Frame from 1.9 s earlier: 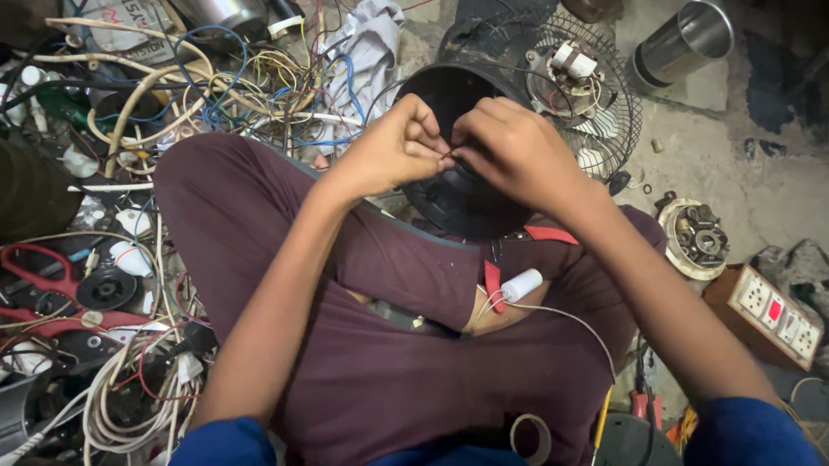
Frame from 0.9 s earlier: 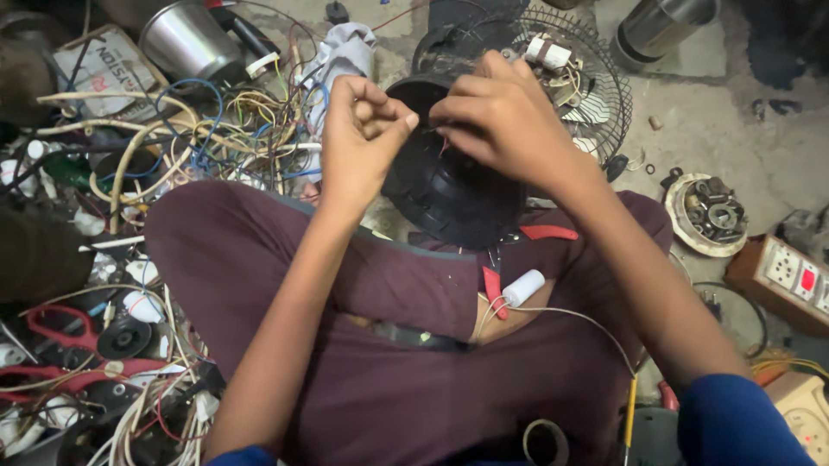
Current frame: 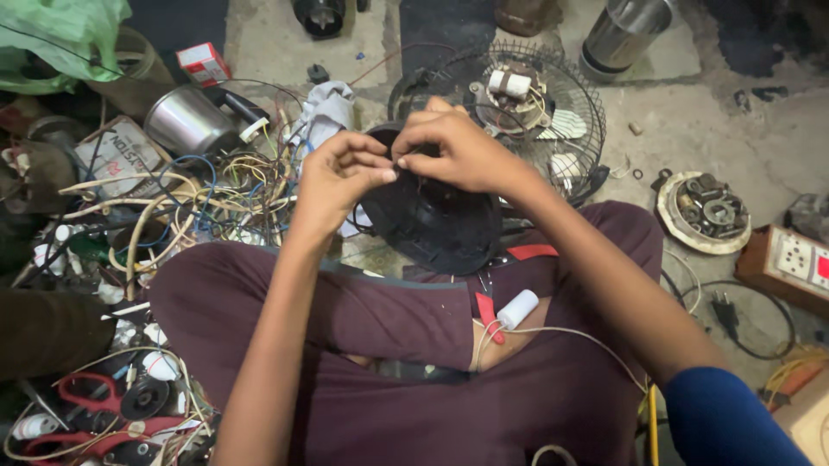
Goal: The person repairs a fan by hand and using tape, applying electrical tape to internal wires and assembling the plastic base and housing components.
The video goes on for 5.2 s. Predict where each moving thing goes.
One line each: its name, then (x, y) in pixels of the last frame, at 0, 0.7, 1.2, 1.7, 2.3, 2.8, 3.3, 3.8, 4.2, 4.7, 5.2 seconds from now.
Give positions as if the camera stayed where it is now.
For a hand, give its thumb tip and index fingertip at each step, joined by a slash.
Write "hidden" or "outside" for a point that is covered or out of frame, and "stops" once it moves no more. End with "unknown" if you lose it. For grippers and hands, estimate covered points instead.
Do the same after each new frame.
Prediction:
table fan with round black base housing: (431, 201) (433, 207) (424, 211) (425, 206) (425, 194) (427, 195) (424, 196) (422, 192) stops
left hand: (386, 174)/(380, 152) (402, 165)/(373, 133) (396, 175)/(378, 149) (376, 156)/(384, 129) (374, 155)/(375, 142) (402, 181)/(393, 165) (402, 177)/(392, 183) (404, 205)/(399, 198) (382, 182)/(374, 180) (399, 186)/(387, 186) (385, 172)/(390, 164)
right hand: (407, 169)/(399, 159) (409, 163)/(412, 135) (412, 169)/(416, 141) (407, 145)/(402, 112) (542, 312)/(548, 297) (479, 311)/(481, 296) (487, 298)/(490, 286) (483, 296)/(484, 282) (478, 294)/(480, 279) (479, 296)/(481, 282) (482, 287)/(485, 274)

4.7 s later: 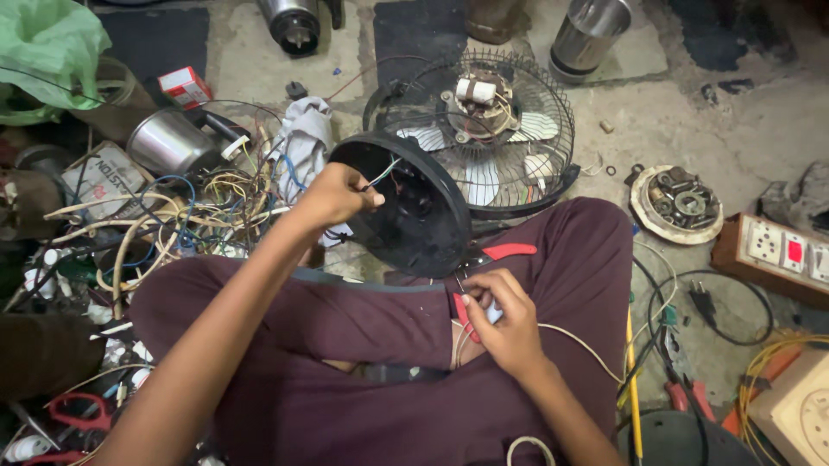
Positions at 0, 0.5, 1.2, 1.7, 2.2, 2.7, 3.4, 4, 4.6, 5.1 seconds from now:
table fan with round black base housing: (403, 205) (402, 199) (397, 197) (446, 165) (457, 162) (449, 154) (449, 152) (453, 159) (450, 167) (449, 170)
left hand: (383, 199)/(372, 200) (368, 186)/(371, 178) (342, 236)/(342, 232) (406, 241)/(411, 228) (409, 234)/(413, 217) (414, 252)/(405, 227) (443, 242)/(437, 233) (447, 242)/(424, 236) (470, 231)/(459, 208) (476, 225)/(467, 201)
right hand: (468, 299)/(469, 286) (471, 291)/(472, 277) (450, 211)/(453, 204) (523, 175)/(524, 175) (535, 175)/(530, 168) (527, 170)/(520, 163) (527, 169)/(521, 162) (532, 174)/(533, 164) (527, 179)/(527, 163) (525, 185)/(525, 169)

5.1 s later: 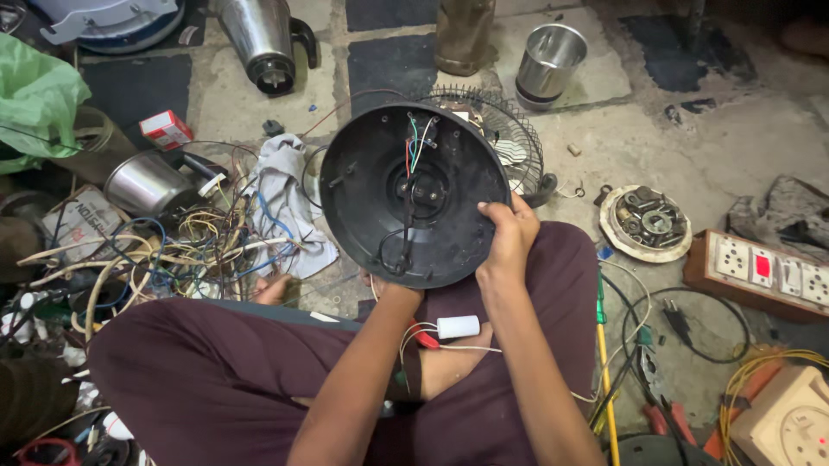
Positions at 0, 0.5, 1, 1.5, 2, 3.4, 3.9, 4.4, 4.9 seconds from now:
table fan with round black base housing: (414, 195) (411, 203) (414, 196) (412, 196) (412, 196) (437, 184) (460, 189) (511, 195) (460, 189)
left hand: (449, 248)/(440, 224) (445, 253)/(436, 230) (445, 257)/(436, 234) (445, 258)/(436, 235) (444, 259)/(436, 237) (399, 297)/(382, 255) (426, 287)/(413, 262) (417, 304)/(412, 291) (392, 288)/(377, 266)
right hand: (484, 207)/(482, 191) (480, 214)/(477, 200) (448, 189)/(455, 182) (412, 165)/(417, 170) (412, 162)/(417, 168) (530, 177)/(526, 163) (545, 147)/(544, 144) (611, 177)/(610, 195) (628, 327)/(642, 315)

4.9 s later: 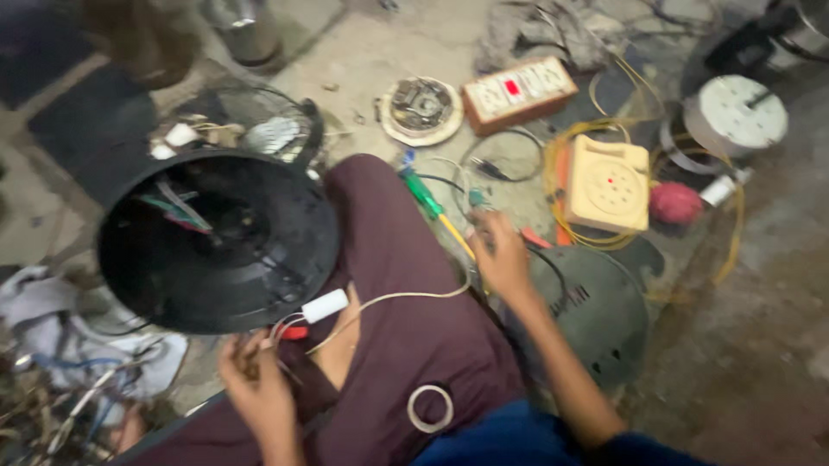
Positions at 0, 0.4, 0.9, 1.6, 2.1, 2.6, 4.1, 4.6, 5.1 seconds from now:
round black vented cover plate: (583, 315) (575, 309) (628, 319) (434, 231) (498, 136) (467, 132) (479, 147) (409, 209) (352, 262)
red-handled wire stripper: (293, 333) (293, 333) (293, 333) (293, 333) (293, 333) (293, 333) (341, 290) (322, 303) hidden
left hand: (266, 345)/(237, 336) (263, 333)/(250, 324) (263, 344)/(226, 327) (261, 322)/(248, 311) (266, 324)/(259, 326) (305, 324)/(271, 303) (348, 300)/(323, 264) (326, 334)/(290, 298) (307, 331)/(286, 302)
right hand: (470, 229)/(474, 213) (585, 259)/(586, 239) (666, 258)/(655, 236) (533, 150)/(528, 128) (528, 132)/(530, 116) (529, 144)/(518, 128) (545, 181)/(541, 163) (481, 202)/(477, 199) (454, 204)/(448, 190)

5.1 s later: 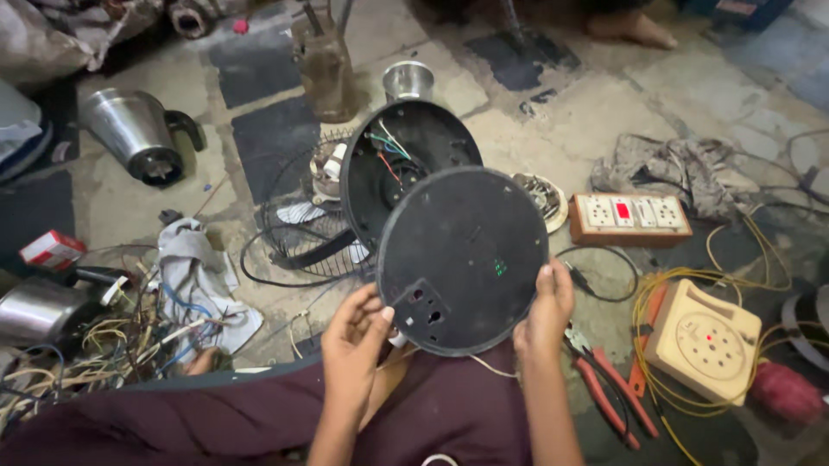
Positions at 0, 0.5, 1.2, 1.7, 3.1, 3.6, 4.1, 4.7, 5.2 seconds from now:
table fan with round black base housing: (407, 171) (407, 171) (407, 171) (407, 171) (407, 171) (407, 171) (419, 173) (404, 153) (407, 68)
round black vented cover plate: (462, 261) (455, 259) (562, 375) (446, 195) (430, 168) (422, 167) (427, 187) (426, 193) (430, 179)
left hand: (389, 314)/(381, 286) (375, 310)/(368, 284) (505, 429)/(500, 415) (413, 242)/(395, 244) (400, 237)/(370, 199) (419, 254)/(351, 205) (424, 258)/(361, 215) (373, 171)/(358, 179) (373, 122)/(370, 142)
right hand: (547, 268)/(545, 255) (546, 269)/(542, 255) (640, 303)/(629, 295) (508, 227)/(523, 197) (483, 225)/(505, 190) (475, 227)/(498, 190) (485, 190)/(473, 193) (495, 140)/(481, 173) (500, 147)/(490, 182)

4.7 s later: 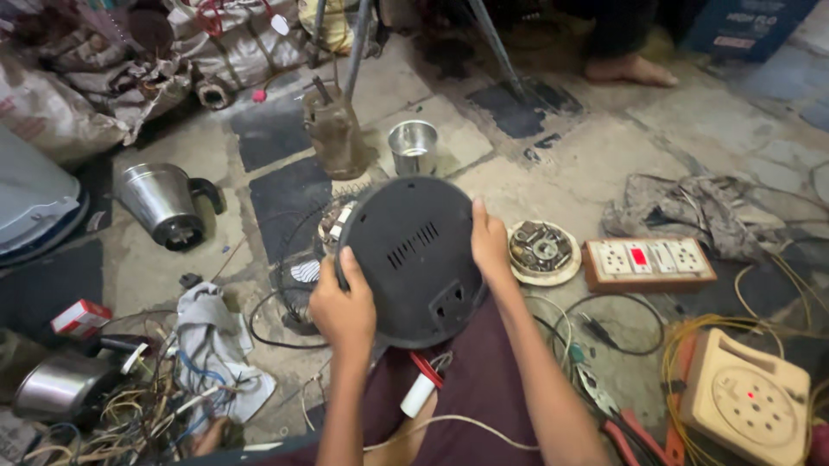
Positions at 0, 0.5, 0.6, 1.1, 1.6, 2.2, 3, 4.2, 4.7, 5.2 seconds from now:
table fan with round black base housing: (350, 259) (336, 171) (332, 162) (375, 140) (360, 144) (331, 192) (332, 251) hidden hidden hidden
round black vented cover plate: (412, 261) (413, 249) (411, 249) (415, 250) (411, 246) (407, 244) (397, 239) hidden (397, 232) (394, 239)
green-handled screwdriver with yellow shaft: (543, 365) (543, 365) (543, 365) (543, 365) (543, 365) (543, 365) (543, 365) (543, 365) (543, 365) (586, 385)
left hand: (347, 253)/(337, 258) (343, 207)/(345, 222) (340, 207)/(343, 224) (341, 213)/(347, 226) (334, 211)/(344, 224) (330, 207)/(337, 234) (316, 200)/(328, 228) unknown
right hand: (482, 199)/(474, 230) (487, 206)/(482, 239) (487, 205)/(484, 239) (495, 210)/(476, 226) (491, 212)/(473, 216) (485, 216)/(467, 213) (485, 230)/(465, 225) (785, 449)/(773, 438) (636, 427)/(641, 420) (608, 412)/(608, 394)

